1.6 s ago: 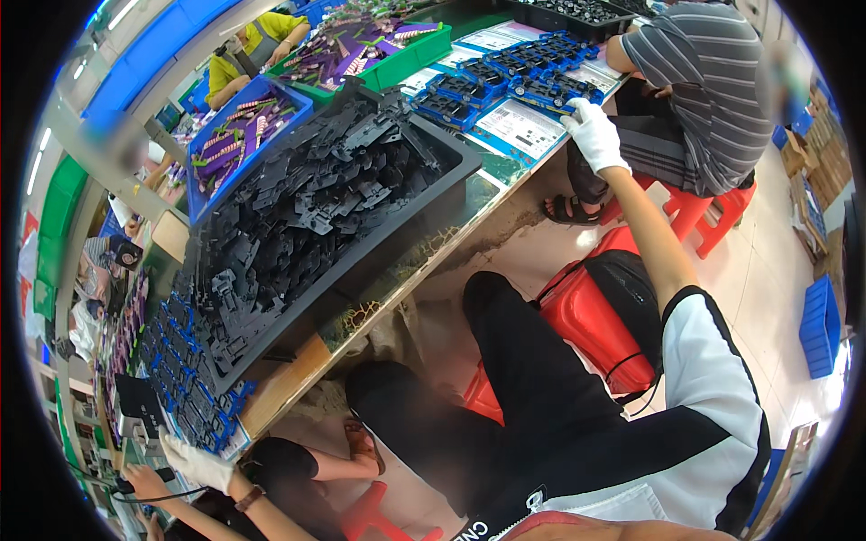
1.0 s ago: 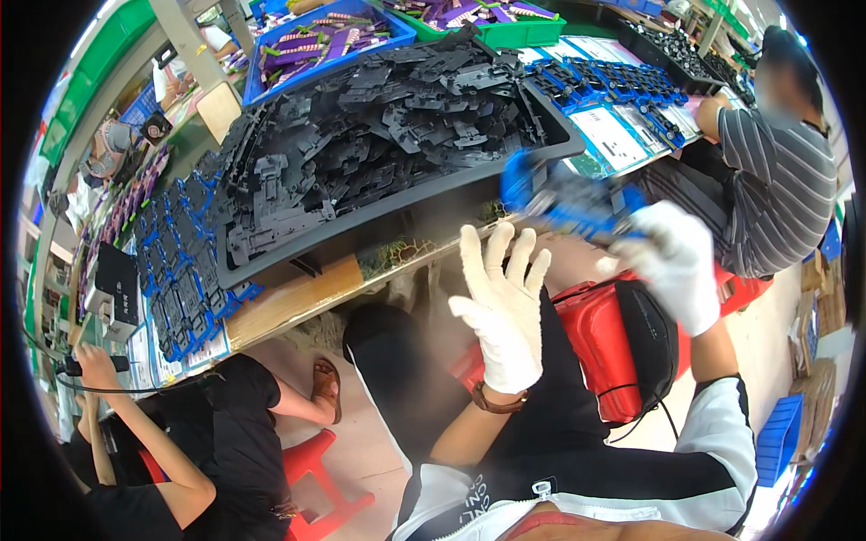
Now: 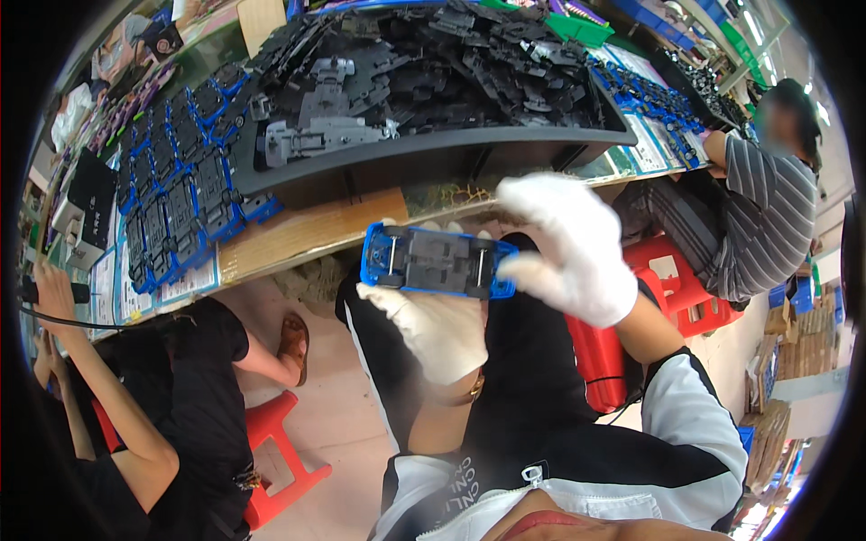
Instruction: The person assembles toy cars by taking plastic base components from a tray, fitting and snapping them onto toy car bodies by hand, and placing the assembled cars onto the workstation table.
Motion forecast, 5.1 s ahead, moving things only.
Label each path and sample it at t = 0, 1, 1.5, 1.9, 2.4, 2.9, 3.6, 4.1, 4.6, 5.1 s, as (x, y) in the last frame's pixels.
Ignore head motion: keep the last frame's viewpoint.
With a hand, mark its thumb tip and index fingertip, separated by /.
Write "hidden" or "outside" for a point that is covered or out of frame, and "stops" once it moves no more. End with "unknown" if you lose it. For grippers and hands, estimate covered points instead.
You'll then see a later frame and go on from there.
blue toy car body: (438, 262) (432, 260) (412, 256) (391, 259) (399, 254) (381, 260) (365, 272) (368, 262) (390, 263) (399, 268)
black plastic car base plate: hidden (501, 4) (452, 28) (475, 18) (507, 7) (391, 263) (365, 273) (368, 263) (393, 265) (404, 270)
left hand: (352, 289)/(386, 224) (342, 285)/(386, 220) (326, 283)/(367, 221) (315, 287)/(349, 228) (316, 288)/(358, 222) (324, 292)/(357, 229) (366, 277)/(356, 236) (370, 261)/(363, 237) (363, 255)/(358, 233) (373, 261)/(359, 243)
right hand: (511, 259)/(513, 196) outside outside (517, 44)/(490, 3) (515, 24)/outside (434, 295)/(403, 230) (423, 292)/(380, 248) (414, 287)/(391, 232) (455, 266)/(445, 214) (442, 268)/(431, 236)

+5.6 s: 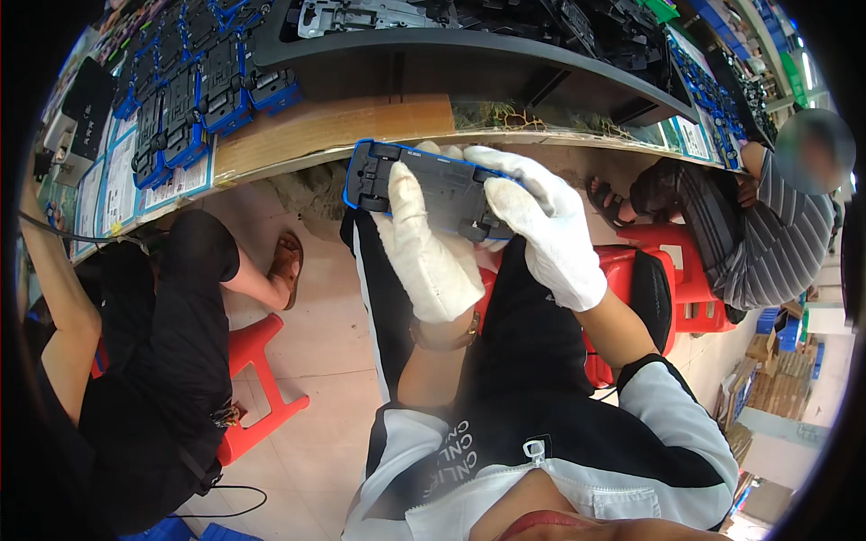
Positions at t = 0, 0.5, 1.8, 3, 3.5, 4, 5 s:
blue toy car body: (433, 191) (402, 195) (399, 200) (412, 198) (416, 194) (434, 200) (458, 197)
black plastic car base plate: (437, 193) (407, 194) (407, 197) (416, 194) (418, 192) (437, 201) (461, 198)
left hand: (394, 180)/(396, 150) (380, 190)/(366, 166) (384, 195)/(357, 178) (395, 193)/(377, 170) (381, 192)/(376, 164) (406, 193)/(399, 162) (430, 174)/(435, 153)
right hand: (495, 191)/(472, 157) (475, 222)/(500, 185) (464, 229)/(479, 200) (509, 201)/(509, 199) (512, 208)/(538, 141) (478, 245)/(509, 170) (498, 253)/(532, 181)

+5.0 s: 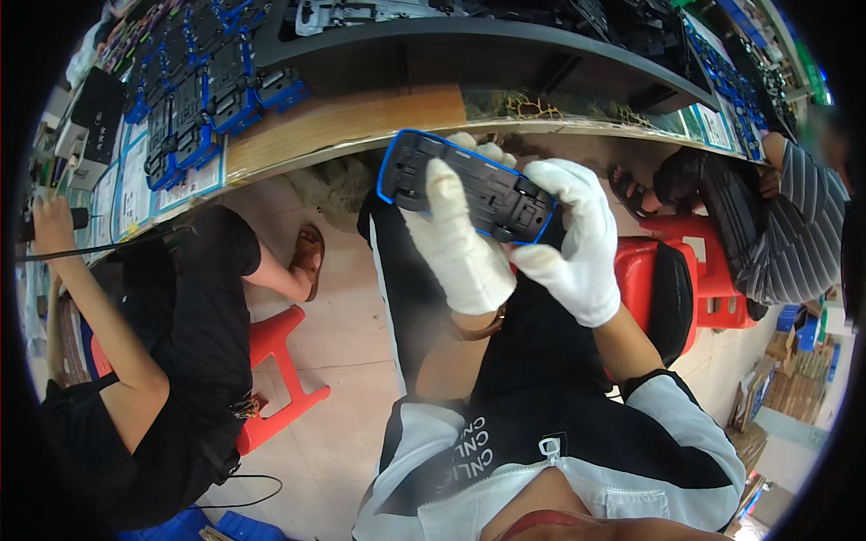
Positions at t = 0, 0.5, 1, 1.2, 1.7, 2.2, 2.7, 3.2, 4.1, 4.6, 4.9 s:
blue toy car body: (467, 189) (487, 186) (486, 180) (477, 185) (161, 229) hidden hidden hidden hidden hidden hidden
black plastic car base plate: (470, 191) (490, 186) (486, 183) (478, 190) (161, 229) hidden hidden hidden hidden hidden hidden
blue toy car body: hidden hidden hidden hidden hidden (763, 137) (739, 117) (721, 160) (503, 173) (481, 175) (487, 173)
black plastic car base plate: hidden hidden hidden hidden hidden hidden hidden hidden (595, 12) outside outside
left hand: (435, 167)/(443, 145) (486, 178)/(471, 148) (438, 168)/(452, 137) (429, 166)/(440, 145) (148, 214)/(144, 202) (140, 144)/(147, 141) (144, 153)/(143, 135) (610, 190)/(605, 129) (395, 178)/(463, 127) (375, 179)/(452, 121) (381, 172)/(453, 123)
right hand: (510, 247)/(543, 172) (534, 173)/(509, 146) (523, 170)/(515, 146) (497, 208)/(504, 162) (580, 210)/(584, 173) (730, 145)/(735, 140) (727, 123)/(753, 117) (699, 200)/(726, 129) (606, 34)/outside outside outside

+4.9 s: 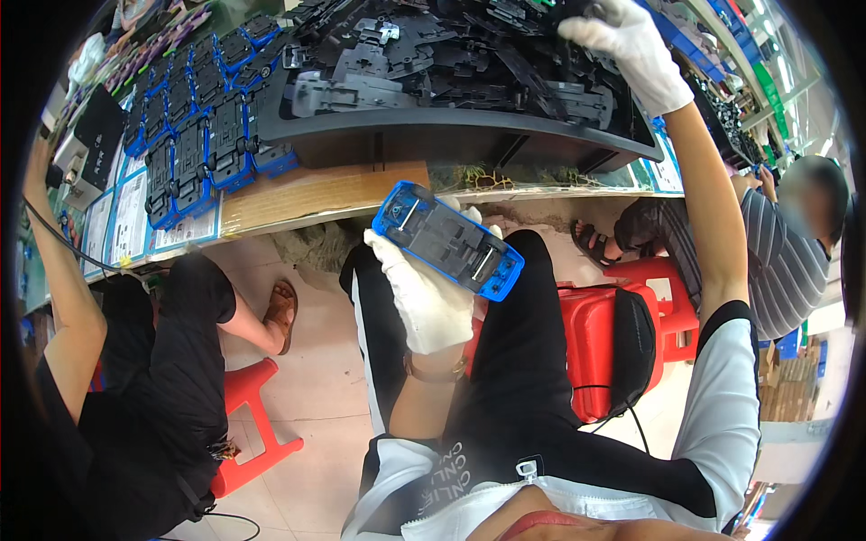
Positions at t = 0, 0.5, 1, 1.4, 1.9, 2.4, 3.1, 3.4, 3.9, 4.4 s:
blue toy car body: (448, 241) (443, 240) (418, 236) (402, 232) (431, 247) (443, 250) (446, 255) (450, 259) (425, 258) (121, 246)
black plastic car base plate: (579, 14) (532, 97) (422, 236) (406, 229) (436, 246) (443, 250) (447, 254) (451, 258) (428, 258) (121, 244)
left hand: (360, 236)/(422, 195) (362, 242)/(412, 199) (366, 262)/(402, 209) (418, 233)/(412, 205) (400, 232)/(394, 208) (421, 234)/(406, 210) (399, 231)/(419, 212) (414, 237)/(428, 214) (369, 243)/(395, 217) (107, 232)/(100, 230)
right hand: (561, 27)/outside (540, 154)/(518, 69) (424, 271)/(438, 189) (438, 249)/(438, 191) (525, 231)/(492, 218) (501, 247)/(481, 234) (502, 250)/(490, 233) (510, 258)/(488, 234) (477, 277)/(469, 242) (632, 204)/(613, 184)

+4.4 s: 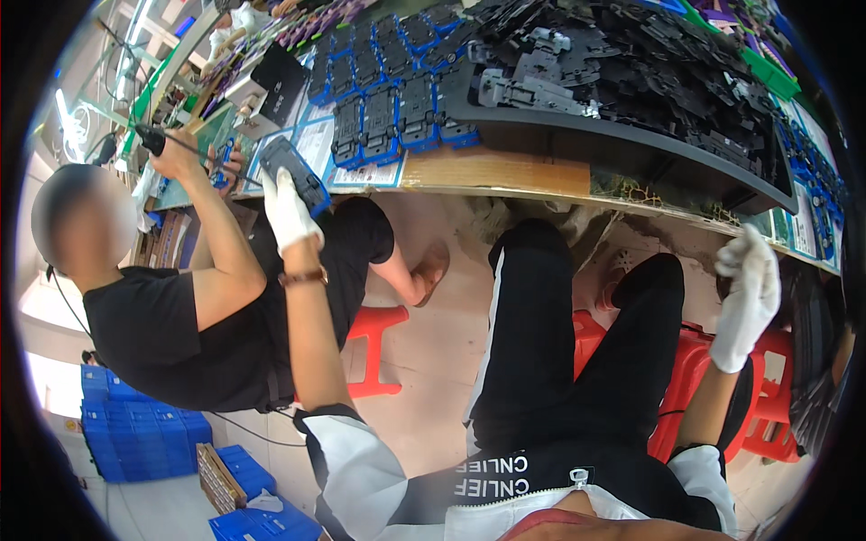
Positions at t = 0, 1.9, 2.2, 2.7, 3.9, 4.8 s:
blue toy car body: hidden (724, 291) (654, 259) (617, 241) (590, 238) (567, 224)
black plastic car base plate: hidden hidden hidden hidden (640, 109) (562, 220)
left hand: (282, 163)/(273, 161) (683, 285)/(705, 239) (586, 244)/(630, 210) (541, 225)/(594, 196) (510, 226)/(567, 194) (509, 237)/(547, 191)
right hand: (758, 250)/(746, 225) (723, 328)/(739, 312) (722, 204)/(731, 181) (676, 90)/(682, 64) (669, 132)/(645, 90) (585, 268)/(580, 214)

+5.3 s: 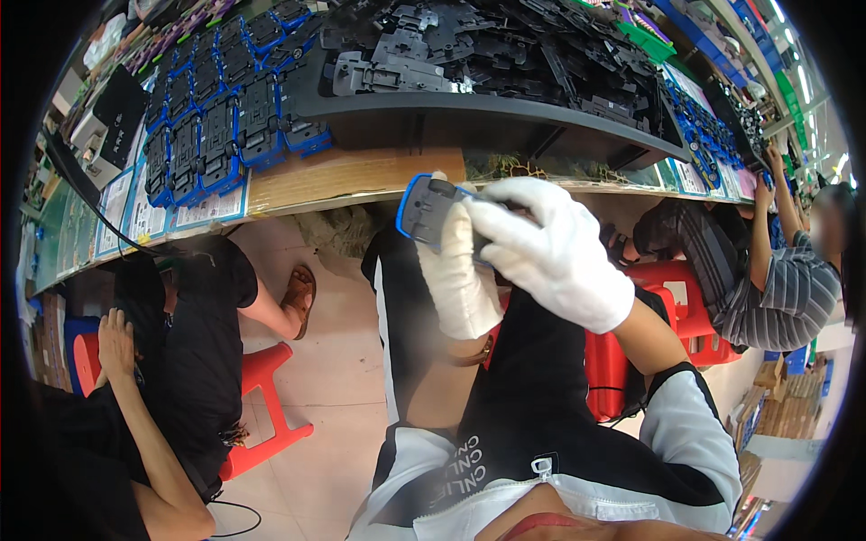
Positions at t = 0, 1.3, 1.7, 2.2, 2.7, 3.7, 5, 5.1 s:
blue toy car body: (447, 216) (442, 243) (442, 281) (404, 277) (143, 243) (163, 187) (116, 195) (116, 195)
black plastic car base plate: (447, 216) (448, 245) (450, 283) (411, 280) (138, 239) (163, 182) (113, 193) (113, 193)
left hand: (461, 210)/(436, 181) (397, 226)/(383, 202) (384, 263)/(361, 234) (346, 256)/(344, 219) (140, 226)/(131, 213) (139, 181)/(136, 182) (344, 156)/(342, 178) (344, 155)/(343, 177)
right hand: (505, 246)/(487, 199) (531, 236)/(487, 215) (498, 300)/(472, 238) (483, 256)/(443, 232) (580, 176)/(559, 156) (559, 188)/(560, 178) (536, 178)/(532, 169) (535, 178)/(531, 169)

